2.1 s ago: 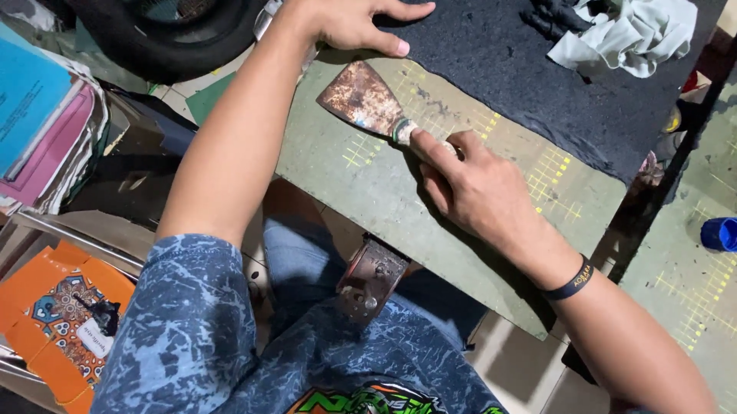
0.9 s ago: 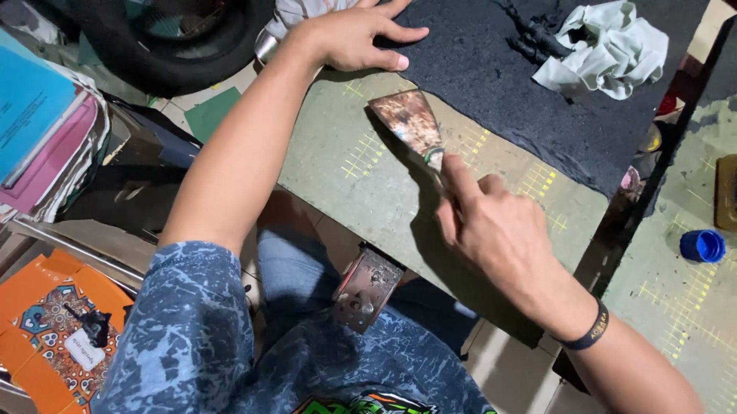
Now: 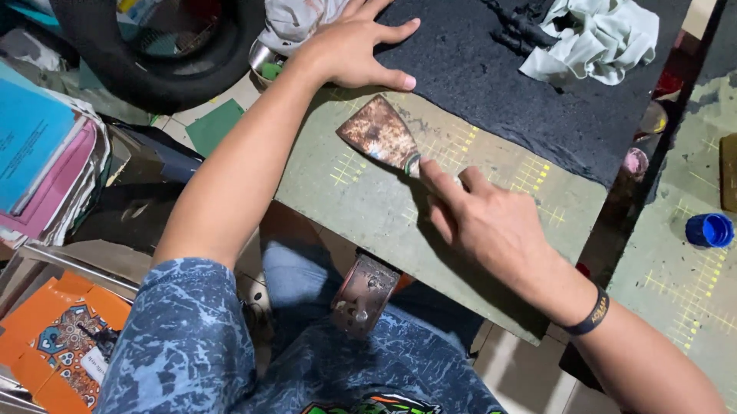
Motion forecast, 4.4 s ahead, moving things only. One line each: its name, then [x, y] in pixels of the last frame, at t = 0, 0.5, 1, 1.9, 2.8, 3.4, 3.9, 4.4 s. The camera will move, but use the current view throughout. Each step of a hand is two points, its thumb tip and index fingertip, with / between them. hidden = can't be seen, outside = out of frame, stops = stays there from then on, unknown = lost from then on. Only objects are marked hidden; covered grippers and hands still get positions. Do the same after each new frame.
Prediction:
rusty metal putty knife: [395, 148] [395, 141] [415, 140] [422, 140] [445, 169] [457, 168] [428, 181] [455, 154]
left hand: [408, 85]/[416, 20] [409, 78]/[415, 20] [406, 74]/[415, 21] [433, 90]/[450, 41] [442, 107]/[462, 35] [446, 95]/[456, 33] [473, 123]/[497, 30] [463, 107]/[487, 49]
right hand: [429, 206]/[429, 163] [425, 198]/[431, 156] [436, 197]/[445, 159] [454, 196]/[456, 151] [477, 233]/[478, 188] [478, 228]/[488, 185] [470, 229]/[462, 187] [487, 202]/[491, 161]

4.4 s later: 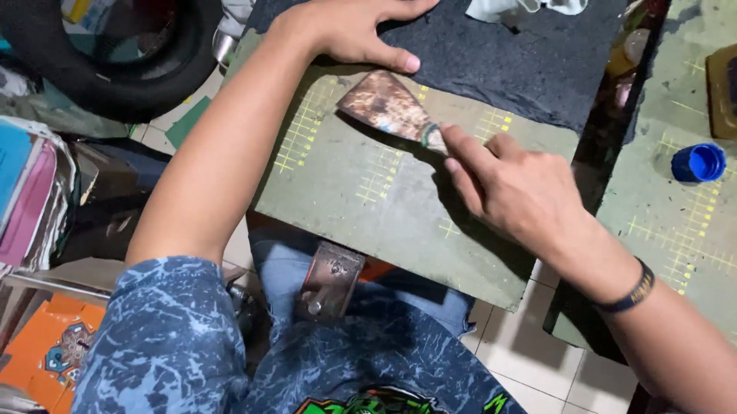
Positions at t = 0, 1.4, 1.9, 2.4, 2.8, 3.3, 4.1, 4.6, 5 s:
rusty metal putty knife: [407, 122] [390, 136] [480, 173] [318, 129] [250, 135] [255, 89] [266, 77] [267, 78] [271, 73]
left hand: [415, 68]/outside [424, 49]/[416, 2] unknown
right hand: [446, 169]/[447, 124] [425, 182]/[427, 141] [500, 243]/[514, 190] [333, 229]/[335, 179] [244, 233]/[246, 209] [214, 220]/[242, 170] [219, 201]/[250, 170] [222, 187]/[245, 158] [224, 187]/[250, 155]

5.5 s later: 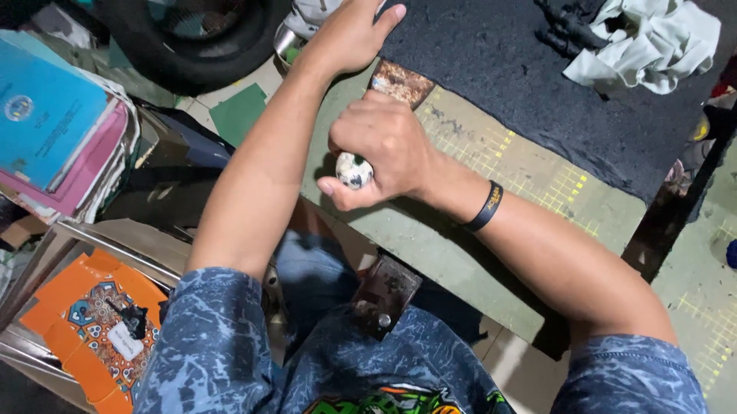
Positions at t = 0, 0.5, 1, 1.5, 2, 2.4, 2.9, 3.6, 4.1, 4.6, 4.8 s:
rusty metal putty knife: [393, 95] [380, 134] [379, 122] [377, 107] [383, 119] [389, 114] [390, 107] [378, 110] [376, 99] [379, 94] [378, 91]
left hand: [399, 17]/outside [390, 15]/outside [393, 65]/outside [392, 36]/outside [393, 22]/outside [402, 14]/[416, 4] [406, 22]/[418, 3] outside/[416, 3] outside/[416, 2] outside outside
right hand: [322, 185]/[345, 160] [294, 237]/[323, 191] [262, 214]/[304, 172] [263, 198]/[306, 159] [279, 198]/[318, 175] [283, 184]/[321, 167] [287, 181]/[326, 159] [287, 206]/[317, 185] [285, 188]/[319, 165] [296, 175]/[329, 152] [288, 166]/[323, 143]

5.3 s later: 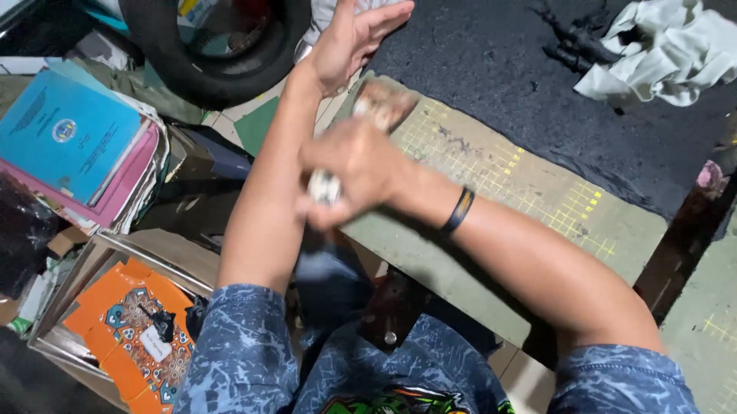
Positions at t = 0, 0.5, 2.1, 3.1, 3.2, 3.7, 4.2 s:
rusty metal putty knife: [370, 120] [377, 106] [381, 106] [382, 106] [382, 106] [382, 98] [368, 152]
left hand: outside/[412, 3] outside/[417, 7] [360, 3]/outside [371, 2]/[410, 3] [373, 2]/[414, 1] [381, 7]/[396, 14] [407, 74]/[396, 53]
right hand: [294, 206]/[322, 182] [290, 180]/[327, 155] [292, 176]/[332, 152] [298, 186]/[334, 154] [296, 187]/[331, 156] [282, 212]/[316, 170] [275, 238]/[303, 205]

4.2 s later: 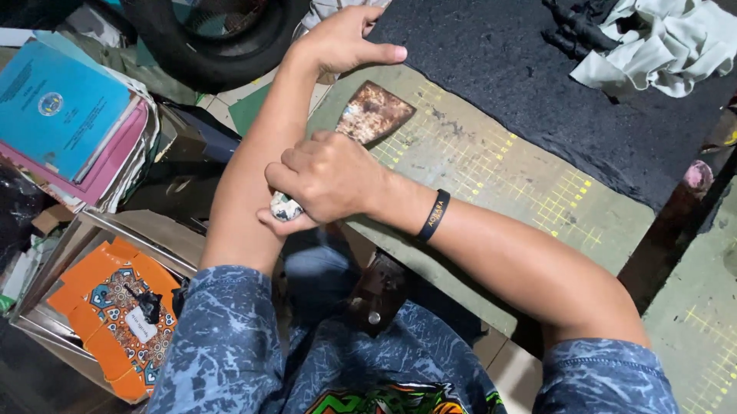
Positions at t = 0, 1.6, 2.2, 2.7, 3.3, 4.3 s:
rusty metal putty knife: [358, 130] [366, 158] [359, 130] [384, 127] [387, 113] [397, 124]
right hand: [260, 214]/[289, 181] [302, 260]/[325, 225] [286, 230]/[299, 197] [293, 205]/[325, 184] [285, 177]/[313, 156] [303, 233]/[323, 203]

